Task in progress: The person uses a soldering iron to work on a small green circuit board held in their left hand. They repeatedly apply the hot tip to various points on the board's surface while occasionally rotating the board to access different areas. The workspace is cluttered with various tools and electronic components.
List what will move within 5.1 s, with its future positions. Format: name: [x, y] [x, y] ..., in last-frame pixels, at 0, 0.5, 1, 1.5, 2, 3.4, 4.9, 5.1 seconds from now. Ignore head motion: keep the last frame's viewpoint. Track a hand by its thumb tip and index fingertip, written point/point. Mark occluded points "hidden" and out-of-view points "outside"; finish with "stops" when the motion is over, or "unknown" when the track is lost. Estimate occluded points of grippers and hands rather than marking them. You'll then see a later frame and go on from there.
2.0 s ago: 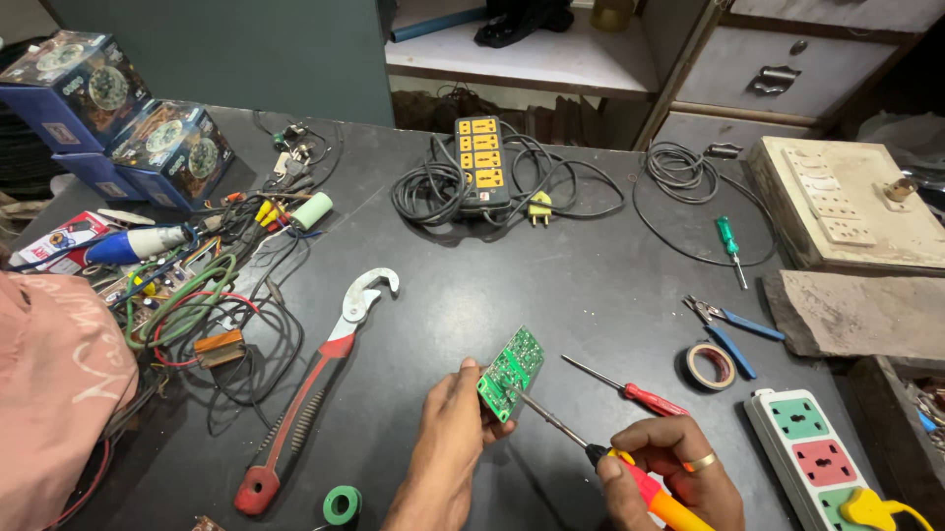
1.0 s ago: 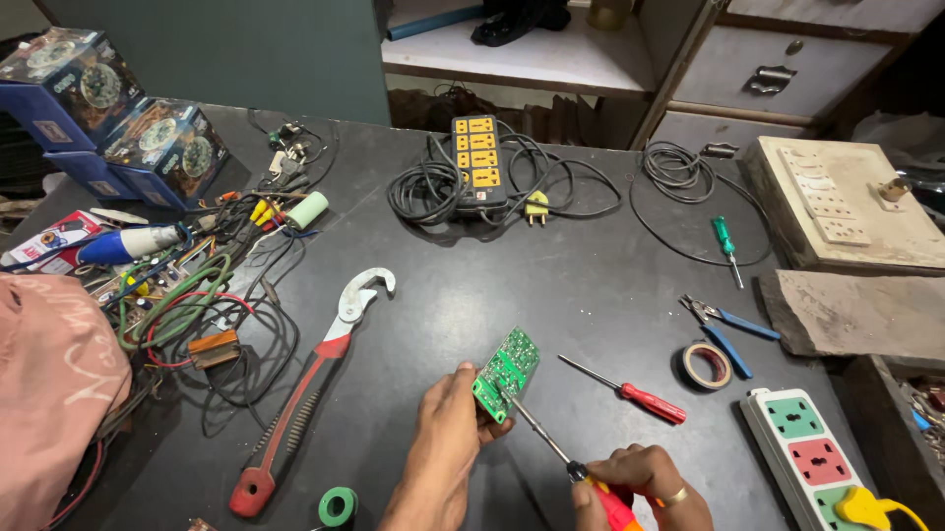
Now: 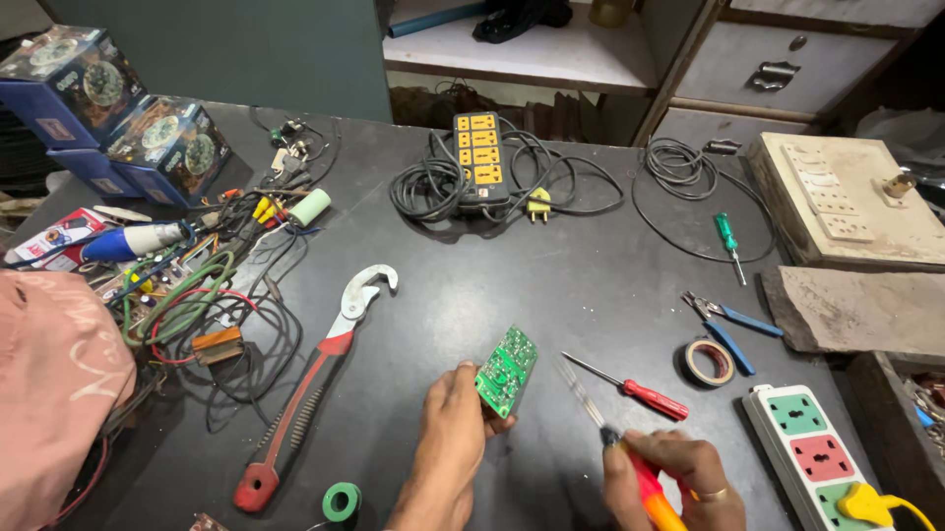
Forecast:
red and yellow soldering iron: [620, 450] [595, 478] [590, 480] [582, 485] [579, 484] [591, 475] stops
right hand: [612, 450]/[633, 451] [599, 470]/[616, 470] [598, 473]/[610, 475] [586, 468]/[603, 488] [571, 478]/[594, 482] [595, 468]/[610, 470] stops

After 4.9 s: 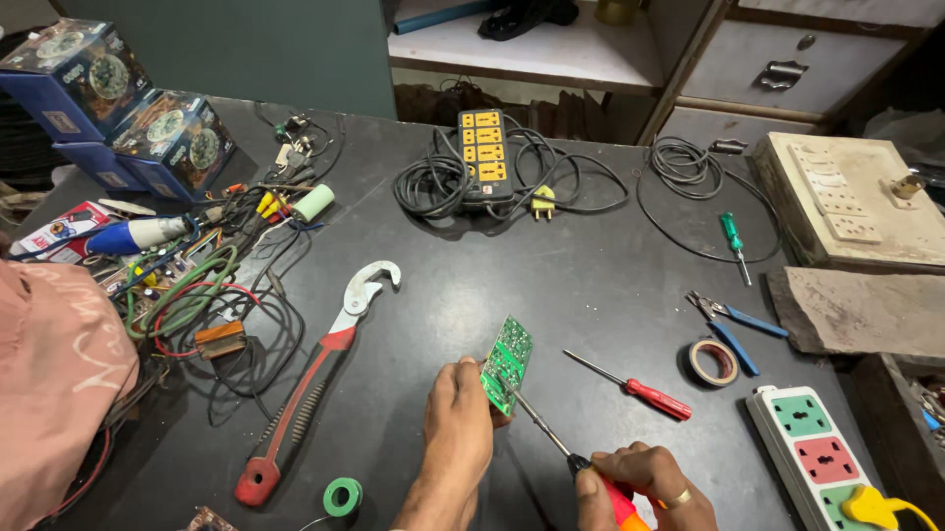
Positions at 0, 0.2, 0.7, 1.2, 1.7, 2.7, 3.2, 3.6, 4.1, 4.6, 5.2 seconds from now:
red and yellow soldering iron: [589, 476] [589, 477] [589, 475] [581, 474] [650, 421] [706, 429] [714, 495] [713, 407] [660, 411] [638, 422] [627, 433]
right hand: [590, 469]/[606, 474] [593, 468]/[606, 470] [591, 465]/[605, 466] [569, 467]/[590, 462] [645, 425]/[670, 413] [713, 407]/[727, 438] [787, 455]/[772, 462] [729, 401]/[717, 382] [666, 398]/[666, 404] [631, 410]/[647, 403] [625, 432]/[642, 412]

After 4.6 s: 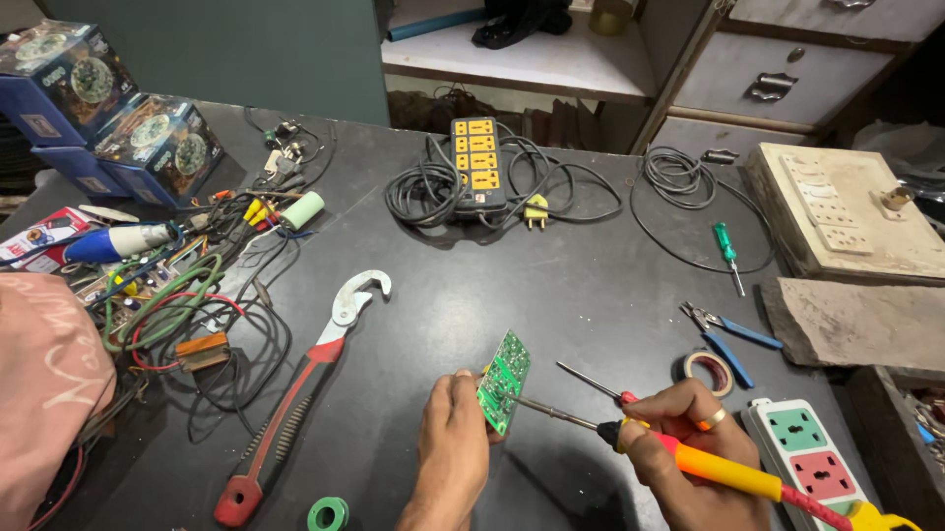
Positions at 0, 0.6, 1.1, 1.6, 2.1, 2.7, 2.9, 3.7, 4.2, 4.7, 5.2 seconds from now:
red and yellow soldering iron: [632, 438] [621, 450] [606, 468] [596, 475] [593, 478] [592, 479] [589, 476] [578, 481] [568, 485] [596, 478] [583, 479]
right hand: [625, 426]/[641, 419] [618, 449]/[636, 428] [602, 470]/[613, 453] [592, 470]/[607, 461] [589, 476]/[604, 467] [588, 470]/[609, 474] [586, 470]/[604, 471] [569, 481]/[591, 482] [554, 479]/[581, 483] [596, 476]/[612, 469] [585, 477]/[597, 468]

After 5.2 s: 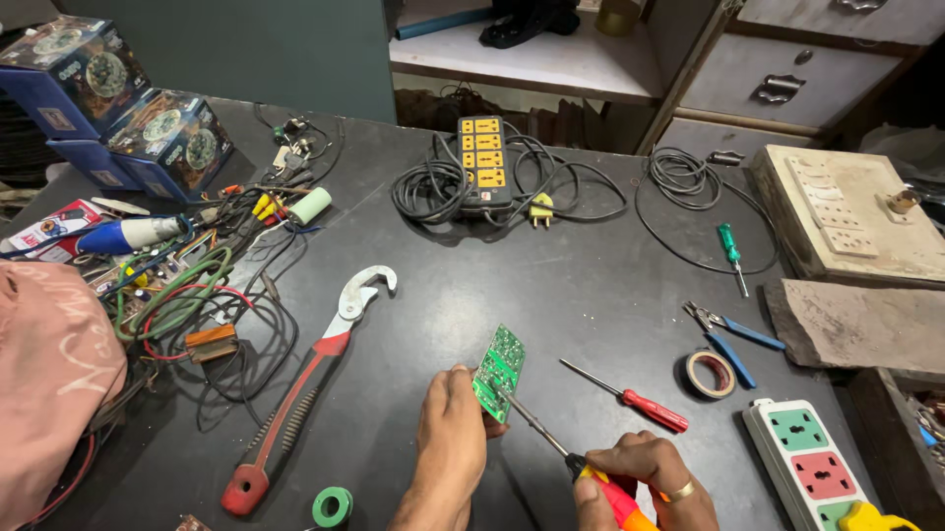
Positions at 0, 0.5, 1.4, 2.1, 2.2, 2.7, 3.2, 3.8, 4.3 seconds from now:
small green circuit board: [499, 373] [500, 375] [500, 375] [501, 374] [501, 374] [499, 371] [500, 377] [535, 364] [574, 355]
red and yellow soldering iron: [588, 475] [585, 476] [593, 476] [593, 474] [592, 475] [582, 478] [638, 433] [652, 395] [637, 400]
left hand: [456, 368]/[482, 381] [456, 368]/[482, 380] [458, 368]/[485, 381] [460, 365]/[484, 383] [460, 365]/[484, 381] [458, 365]/[484, 384] [457, 367]/[485, 376] [539, 374]/[536, 387] [564, 386]/[567, 385]
right hand: [589, 474]/[602, 465] [583, 477]/[601, 468] [594, 469]/[610, 463] [594, 470]/[609, 464] [591, 468]/[607, 464] [577, 468]/[605, 472] [634, 428]/[657, 417] [658, 393]/[653, 372] [592, 436]/[634, 381]

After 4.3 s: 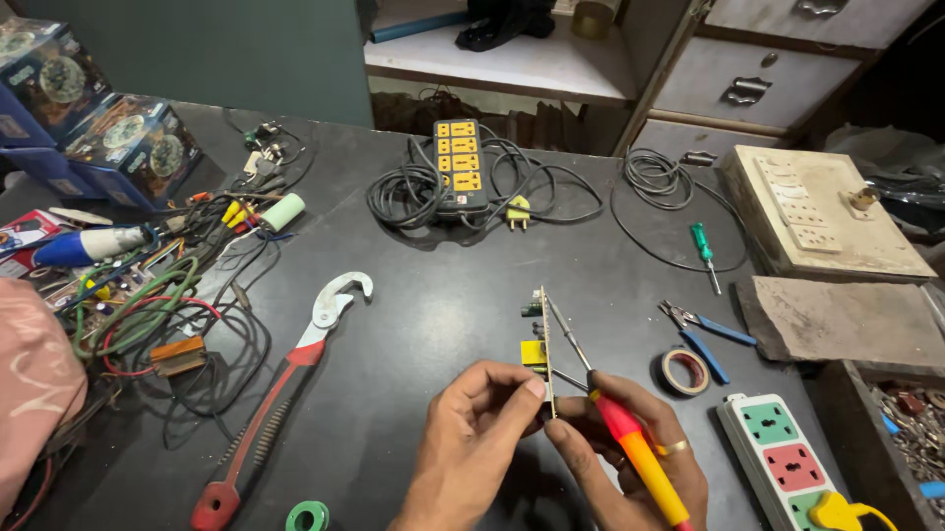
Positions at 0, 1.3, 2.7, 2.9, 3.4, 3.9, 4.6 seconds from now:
small green circuit board: [543, 355] [563, 360] [559, 361] [556, 351] [580, 349] [592, 344] [595, 343]
red and yellow soldering iron: [605, 398] [645, 406] [648, 398] [666, 385] [659, 372] [650, 365] [648, 369]
left hand: [533, 387]/[538, 386] [529, 391]/[545, 391] [528, 390]/[541, 385] [555, 411]/[551, 388] [588, 430]/[552, 395] [598, 440]/[541, 394] [585, 425]/[520, 385]
right hand: [562, 435]/[603, 379] [554, 455]/[650, 397] [557, 455]/[653, 380] [577, 438]/[675, 375] [592, 432]/[674, 357] [595, 433]/[666, 356] [584, 439]/[664, 358]

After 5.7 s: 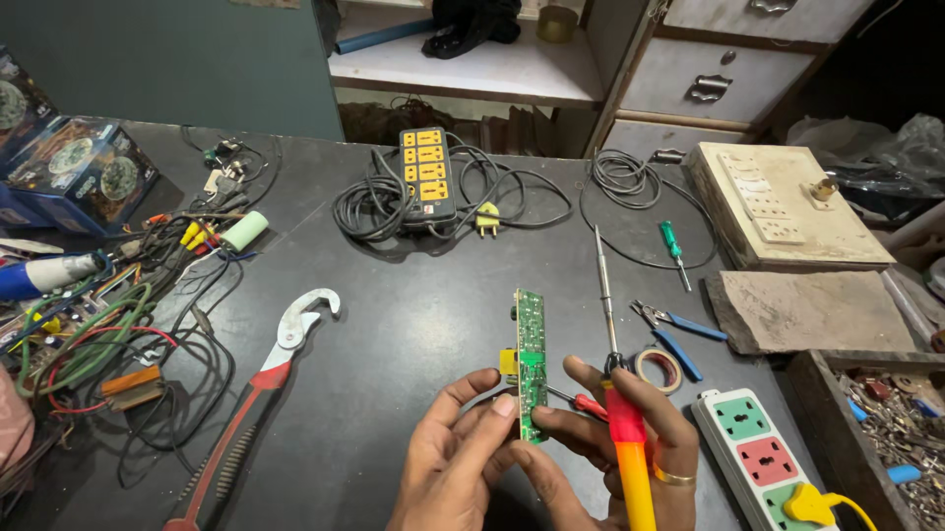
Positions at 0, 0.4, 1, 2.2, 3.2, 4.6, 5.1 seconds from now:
small green circuit board: [530, 366] [524, 363] [533, 367] [530, 362] [513, 390] [545, 416] [543, 417]
red and yellow soldering iron: [620, 386] [628, 382] [620, 390] [642, 380] [625, 373] [647, 393] [650, 385]
left hand: [499, 403]/[496, 373] [509, 404]/[504, 374] [497, 408]/[511, 374] [520, 412]/[507, 375] [512, 401]/[510, 386] [482, 392]/[514, 389] [483, 391]/[516, 393]
right hand: [527, 459]/[622, 375] [534, 452]/[634, 373] [528, 463]/[623, 385] [550, 444]/[648, 367] [543, 444]/[633, 360] [643, 442]/[652, 384] [574, 444]/[654, 380]

